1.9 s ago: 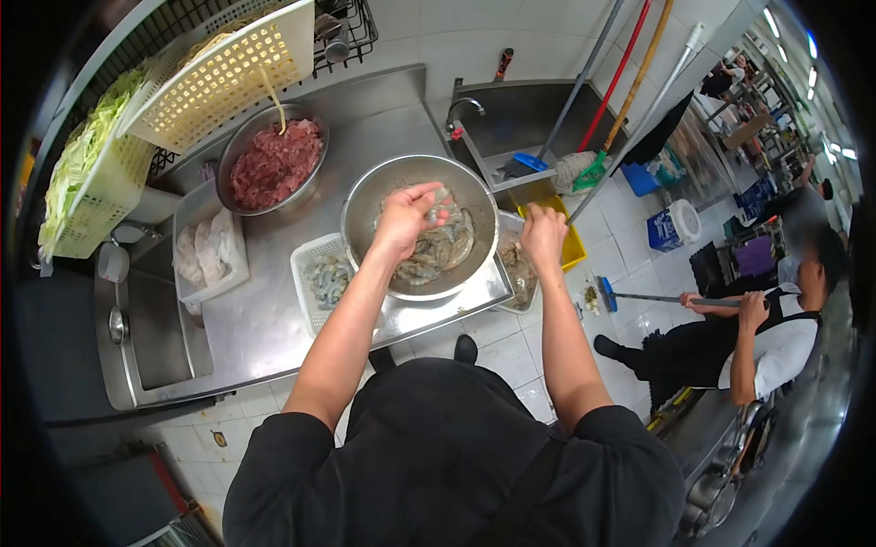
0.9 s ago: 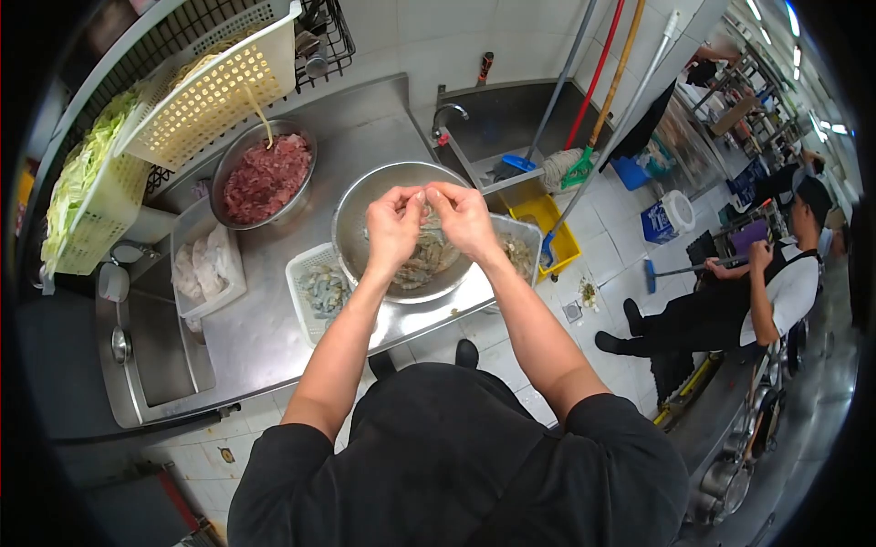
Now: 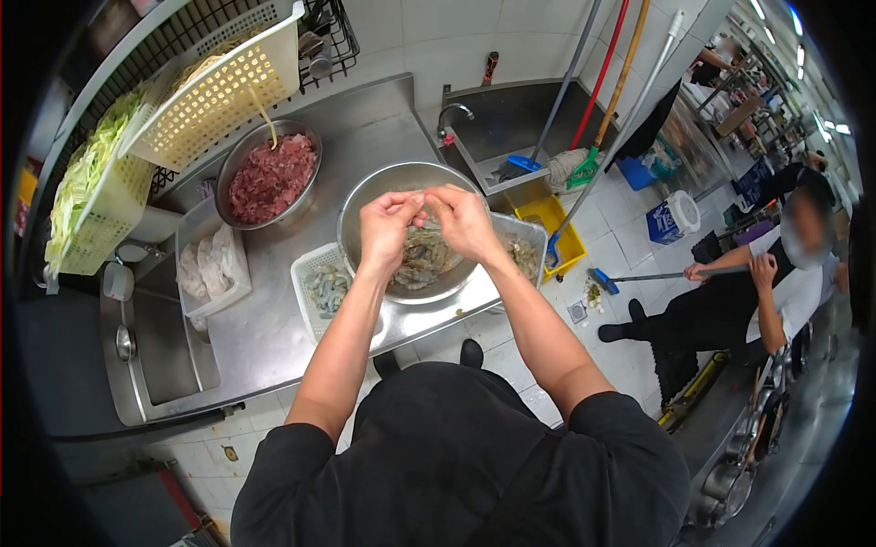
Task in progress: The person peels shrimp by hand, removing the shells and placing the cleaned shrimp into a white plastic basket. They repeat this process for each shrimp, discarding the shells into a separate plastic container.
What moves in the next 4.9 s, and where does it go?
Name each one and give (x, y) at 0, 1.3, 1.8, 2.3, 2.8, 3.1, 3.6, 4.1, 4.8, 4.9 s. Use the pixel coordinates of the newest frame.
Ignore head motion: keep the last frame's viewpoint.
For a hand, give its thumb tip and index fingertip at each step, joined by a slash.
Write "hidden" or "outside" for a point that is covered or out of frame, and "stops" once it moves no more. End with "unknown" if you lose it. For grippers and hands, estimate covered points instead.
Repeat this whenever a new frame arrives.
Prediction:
right hand: (432, 197)/(426, 195) (429, 194)/(421, 189) (428, 195)/(419, 190) (428, 204)/(419, 195) (426, 209)/(426, 199) (418, 211)/(420, 202) (425, 214)/(421, 201) (419, 212)/(420, 198) (433, 209)/(433, 196) (433, 212)/(434, 199)

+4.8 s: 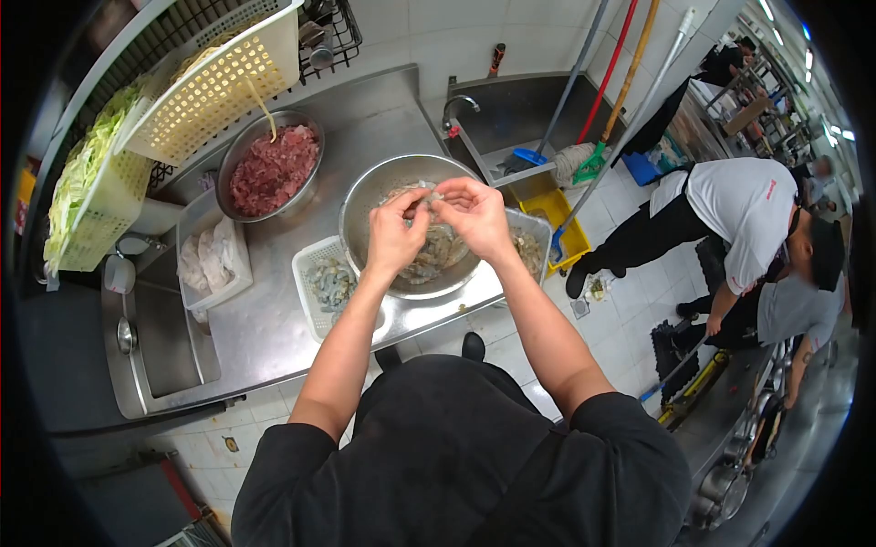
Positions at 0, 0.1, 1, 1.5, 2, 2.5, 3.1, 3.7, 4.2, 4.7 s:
raw grey shrimp: (430, 201) (431, 202) (346, 252) hidden hidden hidden hidden hidden hidden hidden
raw grey shrimp: hidden hidden hidden hidden hidden (432, 231) (399, 204) (425, 202) (439, 189) (422, 196)
left hand: (425, 205)/(425, 189) (424, 204)/(426, 191) (304, 206)/(304, 196) (542, 204)/(539, 199) (535, 223)/(537, 218) (419, 247)/(423, 237) (400, 201)/(402, 211) (430, 188)/(436, 201) (435, 189)/(441, 181) (415, 182)/(420, 175)
right hand: (436, 204)/(437, 191) (437, 207)/(438, 194) (363, 248)/(355, 235) (578, 223)/(576, 219) (574, 241)/(571, 238) (451, 234)/(452, 230) (399, 227)/(409, 224) (527, 186)/(523, 195) (445, 202)/(442, 201) (458, 216)/(462, 220)

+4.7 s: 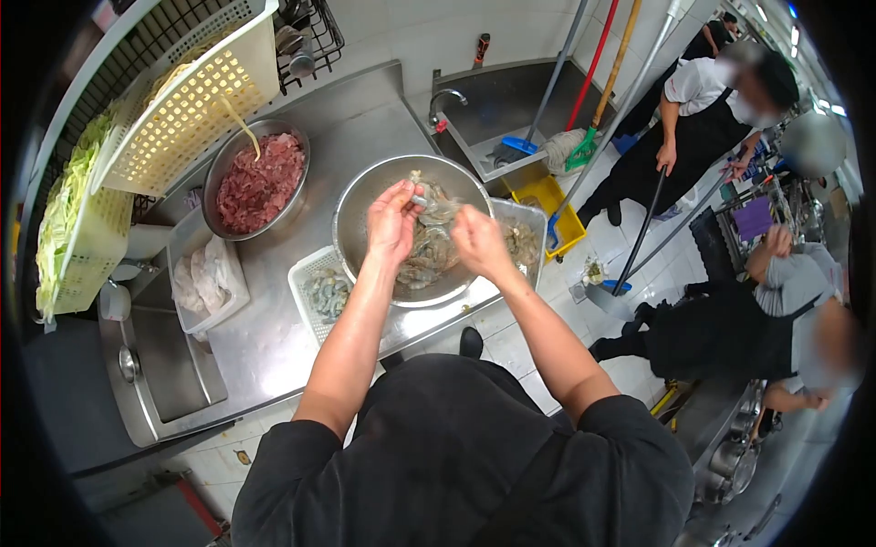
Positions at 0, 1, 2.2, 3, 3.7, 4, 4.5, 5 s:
raw grey shrimp: (418, 201) (412, 208) (332, 255) hidden hidden hidden hidden hidden
raw grey shrimp: hidden hidden hidden (407, 236) (432, 222) (430, 224) (419, 217) (435, 218)
left hand: (409, 187)/(414, 179) (412, 216)/(415, 208) (327, 250)/(326, 246) (406, 223)/(406, 221) (433, 201)/(443, 211) (428, 199)/(442, 203) (413, 204)/(422, 198) (424, 202)/(431, 202)
right hand: (457, 220)/(462, 224) (433, 223)/(420, 215) (513, 206)/(507, 191) (413, 262)/(416, 245) (487, 211)/(487, 210) (522, 205)/(528, 200) (425, 233)/(428, 229) (449, 253)/(458, 253)

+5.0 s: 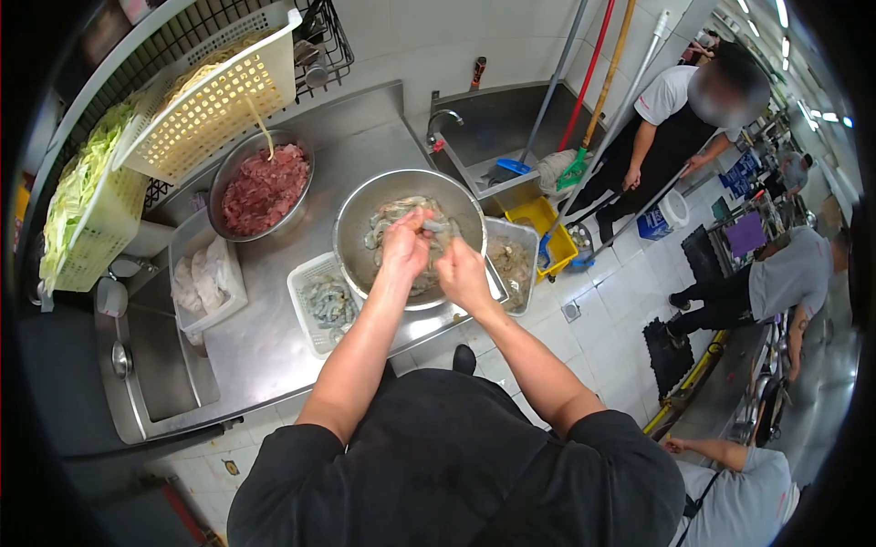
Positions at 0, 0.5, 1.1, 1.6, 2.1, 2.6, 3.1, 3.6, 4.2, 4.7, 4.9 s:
raw grey shrimp: (430, 226) (445, 225) (421, 227) (410, 230) (319, 297) hidden hidden hidden hidden hidden hidden
raw grey shrimp: hidden hidden hidden hidden (421, 230) (395, 233) (424, 232) (439, 229) (438, 215) (424, 226) (434, 230)
left hand: (420, 210)/(427, 210) (436, 234)/(443, 218) (419, 222)/(420, 219) (410, 223)/(409, 221) (330, 290)/(326, 290) (390, 237)/(394, 235) (418, 217)/(415, 224) (438, 211)/(441, 222) (436, 209)/(447, 202) (426, 210)/(430, 205) (434, 213)/(439, 210)
right hand: (443, 255)/(451, 256) (468, 223)/(462, 217) (430, 233)/(427, 226) (461, 220)/(462, 216) (431, 235)/(428, 229) (399, 238)/(397, 243) (434, 244)/(437, 235) (454, 233)/(455, 238) (446, 228)/(445, 224) (429, 238)/(430, 231) (439, 247)/(443, 250)

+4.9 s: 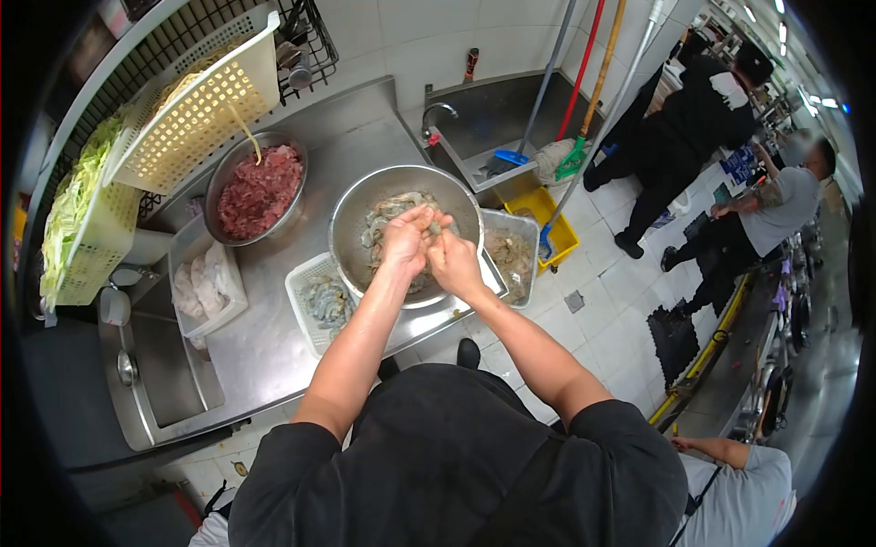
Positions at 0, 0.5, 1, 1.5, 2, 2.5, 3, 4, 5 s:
raw grey shrimp: (428, 227) (436, 222) (433, 224) (429, 225) (344, 255) hidden hidden hidden hidden
raw grey shrimp: hidden hidden hidden hidden hidden (401, 241) (427, 221) (431, 217) (421, 218)
left hand: (429, 210)/(433, 206) (434, 224)/(441, 213) (432, 225)/(435, 218) (427, 224)/(427, 221) (341, 251)/(336, 249) (342, 266)/(338, 262) (423, 223)/(428, 212) (426, 204)/(437, 205) (422, 206)/(426, 195)
right hand: (434, 244)/(439, 247) (518, 222)/(520, 218) (451, 228)/(446, 227) (438, 227)/(441, 228) (496, 214)/(491, 196) (409, 246)/(411, 244) (438, 233)/(445, 223) (498, 212)/(498, 208) (507, 212)/(510, 216)

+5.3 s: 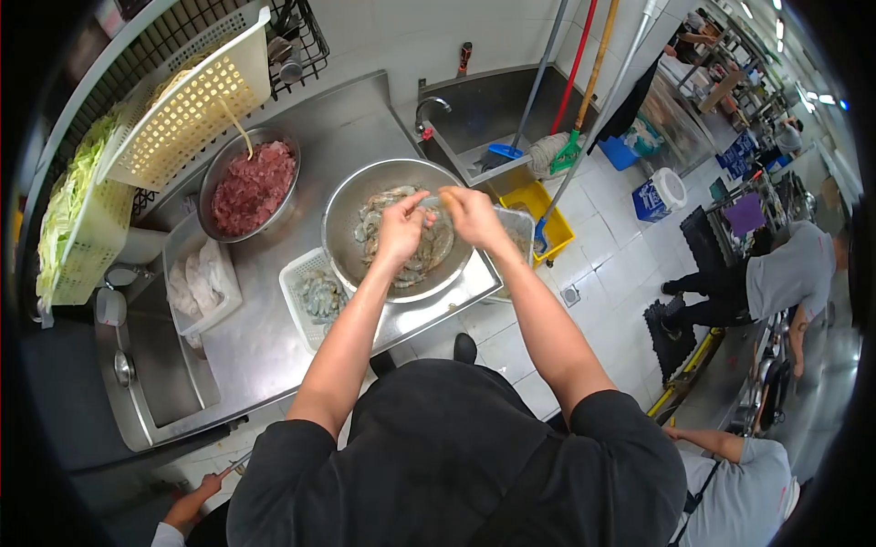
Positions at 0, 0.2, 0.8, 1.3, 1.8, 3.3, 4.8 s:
raw grey shrimp: (430, 204) (425, 205) (410, 212) (306, 268) hidden hidden hidden
raw grey shrimp: hidden hidden hidden hidden (395, 222) (451, 199) (424, 193)
left hand: (424, 207)/(427, 193) (420, 205)/(423, 196) (408, 214)/(408, 208) (307, 261)/(304, 258) (359, 294)/(352, 295) (441, 176)/(456, 184) (420, 204)/(426, 182)
right hand: (453, 195)/(446, 189) (437, 202)/(428, 202) (420, 216)/(426, 217) (505, 198)/(503, 192) (392, 223)/(394, 218) (514, 188)/(517, 190) (432, 182)/(427, 186)

